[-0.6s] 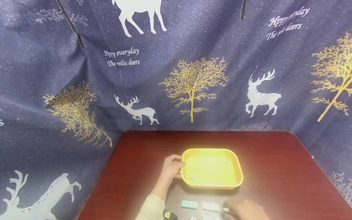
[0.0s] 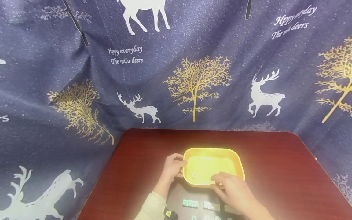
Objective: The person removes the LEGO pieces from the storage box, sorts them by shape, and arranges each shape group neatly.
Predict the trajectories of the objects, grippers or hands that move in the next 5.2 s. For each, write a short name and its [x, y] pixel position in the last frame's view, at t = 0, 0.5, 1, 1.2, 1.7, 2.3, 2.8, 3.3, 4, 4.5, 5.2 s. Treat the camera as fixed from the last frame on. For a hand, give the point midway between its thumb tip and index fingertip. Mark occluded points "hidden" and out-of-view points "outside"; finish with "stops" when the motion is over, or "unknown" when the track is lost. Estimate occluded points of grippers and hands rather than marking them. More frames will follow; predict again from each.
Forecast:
small round mint-green LEGO piece: [194, 175] [194, 175] [194, 175] [194, 175] [194, 172] [195, 170] [200, 169] [210, 176] [225, 186] [234, 198] [240, 216]
right hand: [211, 186] [203, 177] [197, 174] [196, 173] [194, 175] [195, 172] [198, 171] [209, 178] [223, 188] [231, 202] outside

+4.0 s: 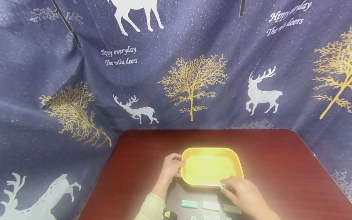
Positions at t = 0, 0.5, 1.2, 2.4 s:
small round mint-green LEGO piece: [223, 186] [233, 198] [239, 215] outside
right hand: [221, 188] [229, 202] outside outside

